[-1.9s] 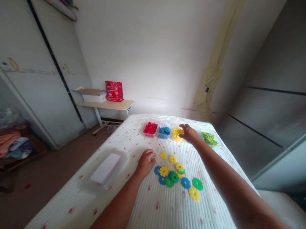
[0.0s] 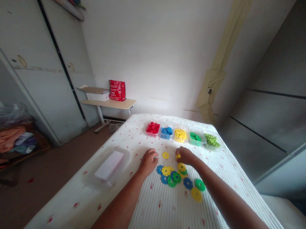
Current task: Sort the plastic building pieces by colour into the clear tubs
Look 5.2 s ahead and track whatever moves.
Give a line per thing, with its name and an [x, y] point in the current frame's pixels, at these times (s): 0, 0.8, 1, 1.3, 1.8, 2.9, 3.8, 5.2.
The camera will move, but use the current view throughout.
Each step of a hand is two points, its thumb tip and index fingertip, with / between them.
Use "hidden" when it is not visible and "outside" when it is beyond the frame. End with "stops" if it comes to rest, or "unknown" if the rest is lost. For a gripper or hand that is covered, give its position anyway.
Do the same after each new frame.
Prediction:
yellow plastic disc: [178, 156] [166, 155] [170, 152] [181, 130] hidden hidden hidden hidden
yellow plastic disc: [165, 155] [166, 157] [169, 154] [180, 131] hidden hidden hidden hidden
yellow plastic disc: [181, 167] [181, 167] [181, 167] [181, 167] [181, 167] [179, 154] hidden hidden
yellow plastic disc: [197, 195] [197, 195] [197, 195] [197, 195] [197, 195] [184, 180] stops
green plastic disc: [184, 172] [184, 172] [184, 172] [184, 172] [184, 172] [184, 172] [184, 172] [176, 156]
green plastic disc: [200, 185] [200, 185] [200, 185] [200, 185] [200, 185] hidden [188, 172] hidden
blue plastic disc: [188, 184] [188, 184] [188, 184] [188, 184] [188, 184] [168, 170] stops
left hand: [156, 158]/[159, 157] [153, 156]/[156, 155] [152, 156]/[156, 155] [153, 156]/[156, 155] [155, 158]/[159, 156] [165, 173]/[170, 171] [164, 165]/[168, 161] [162, 165]/[166, 163]
right hand: [179, 160]/[177, 155] [167, 161]/[165, 154] [172, 158]/[168, 152] [180, 131]/[179, 124] [193, 156]/[193, 153] [184, 167]/[179, 160] [190, 162]/[189, 167] [176, 162]/[175, 157]

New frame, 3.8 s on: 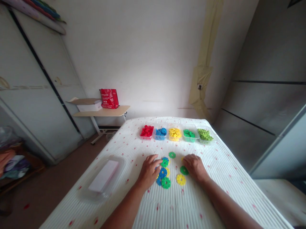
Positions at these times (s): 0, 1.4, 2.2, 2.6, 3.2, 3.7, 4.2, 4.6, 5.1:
green plastic disc: [164, 163] [164, 163] [164, 163] [165, 162] [166, 178] [168, 181] [189, 131] hidden hidden
green plastic disc: [165, 183] [165, 183] [165, 183] [165, 183] [165, 183] [166, 184] [188, 132] hidden hidden
left hand: [159, 166]/[163, 162] [157, 167]/[162, 164] [156, 167]/[162, 164] [152, 165]/[158, 162] [151, 165]/[158, 163] [151, 164]/[157, 162] [151, 165]/[157, 162] [152, 165]/[157, 163] [164, 163]/[165, 155]
right hand: [184, 160]/[184, 164] [172, 161]/[171, 157] [173, 156]/[170, 154] [166, 166]/[164, 161] [172, 181]/[163, 178] [171, 184]/[167, 180] [189, 132]/[190, 129] [191, 153]/[188, 154] [190, 155]/[188, 158]

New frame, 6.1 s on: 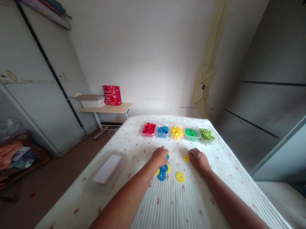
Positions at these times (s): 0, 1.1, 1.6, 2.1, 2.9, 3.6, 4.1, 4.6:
yellow plastic disc: [157, 172] [157, 172] [157, 172] [157, 172] [157, 172] [157, 172] [154, 169] [150, 166]
blue plastic disc: [167, 157] [165, 167] [164, 166] [165, 166] [161, 145] hidden hidden hidden
blue plastic disc: [164, 168] [164, 169] [163, 167] [164, 167] [160, 146] hidden hidden hidden
left hand: [165, 161]/[168, 157] [164, 173]/[167, 166] [163, 170]/[165, 162] [164, 171]/[167, 163] [161, 148]/[162, 143] [157, 158]/[160, 155] [153, 173]/[160, 167] [148, 170]/[157, 164]

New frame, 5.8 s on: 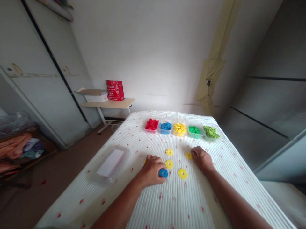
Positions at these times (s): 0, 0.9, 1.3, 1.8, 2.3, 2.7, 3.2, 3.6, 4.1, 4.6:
yellow plastic disc: [189, 155] [189, 155] [189, 155] [189, 155] [187, 154] [171, 151] [172, 154] [179, 125] hidden hidden
yellow plastic disc: [145, 162] [145, 162] [151, 161] [158, 159] [164, 157] stops
yellow plastic disc: [170, 152] [170, 152] [170, 152] [170, 152] [170, 152] [168, 152] [171, 155] [179, 126] hidden hidden
blue plastic disc: [162, 172] [163, 125] hidden hidden hidden hidden hidden hidden hidden hidden
blue plastic disc: [164, 174] [164, 125] hidden hidden hidden hidden hidden hidden hidden hidden
left hand: [164, 180]/[166, 172] [163, 129]/[165, 128] [151, 161]/[154, 153] [167, 152]/[171, 147] [161, 156]/[166, 151] [159, 155]/[164, 149] [159, 155]/[160, 155] stops
right hand: [193, 152]/[191, 154] [194, 152]/[192, 154] [194, 152]/[192, 154] [193, 151]/[191, 153] [187, 156]/[185, 153] [171, 154]/[168, 148] [172, 157]/[172, 153] [177, 126]/[178, 123] [181, 155]/[181, 153] [180, 175]/[177, 172]

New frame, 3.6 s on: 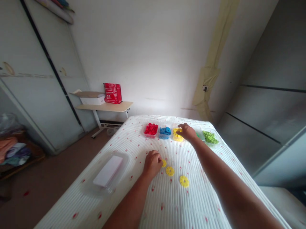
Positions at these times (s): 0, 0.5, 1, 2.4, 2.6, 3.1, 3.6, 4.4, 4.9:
yellow plastic disc: [170, 171] [170, 171] [170, 171] [167, 173] [167, 172] [177, 147] hidden hidden hidden
yellow plastic disc: [164, 163] [164, 163] [164, 163] [164, 163] [164, 163] [164, 163] [164, 163] [176, 136] hidden
yellow plastic disc: [184, 181] [184, 181] [185, 179] [169, 171] [169, 171] [178, 146] hidden hidden hidden
left hand: [159, 161]/[160, 162] [159, 161]/[160, 162] [158, 160]/[159, 162] [157, 159]/[159, 161] [157, 159]/[159, 161] [157, 159]/[159, 161] [157, 156]/[157, 156] [151, 149]/[151, 151] [152, 150]/[151, 151]
right hand: [178, 132]/[179, 128] [183, 162]/[182, 159] [182, 183]/[179, 179] [171, 179]/[165, 165] [170, 178]/[164, 170] [177, 150]/[175, 145] [173, 149]/[171, 150] [176, 140]/[174, 136] [187, 154]/[186, 157]

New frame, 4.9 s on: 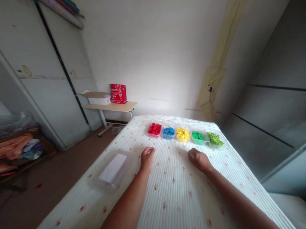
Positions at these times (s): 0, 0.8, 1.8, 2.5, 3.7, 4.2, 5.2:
clear tub of red pieces: [154, 130] [156, 130] [162, 163] stops
clear lid with label: [113, 168] [113, 168] [113, 168] [114, 165] [150, 157] [162, 161] [163, 161]
left hand: [155, 149]/[154, 150] [153, 137]/[150, 133] [157, 179]/[154, 169] [124, 174]/[116, 157] [138, 153]/[155, 152] [152, 154]/[150, 160] [160, 145]/[158, 148]
right hand: [190, 155]/[190, 158] [198, 159]/[197, 162] [197, 159]/[197, 162] [198, 160]/[196, 162] [177, 148]/[173, 138] [174, 148]/[172, 144] [175, 146]/[178, 153]

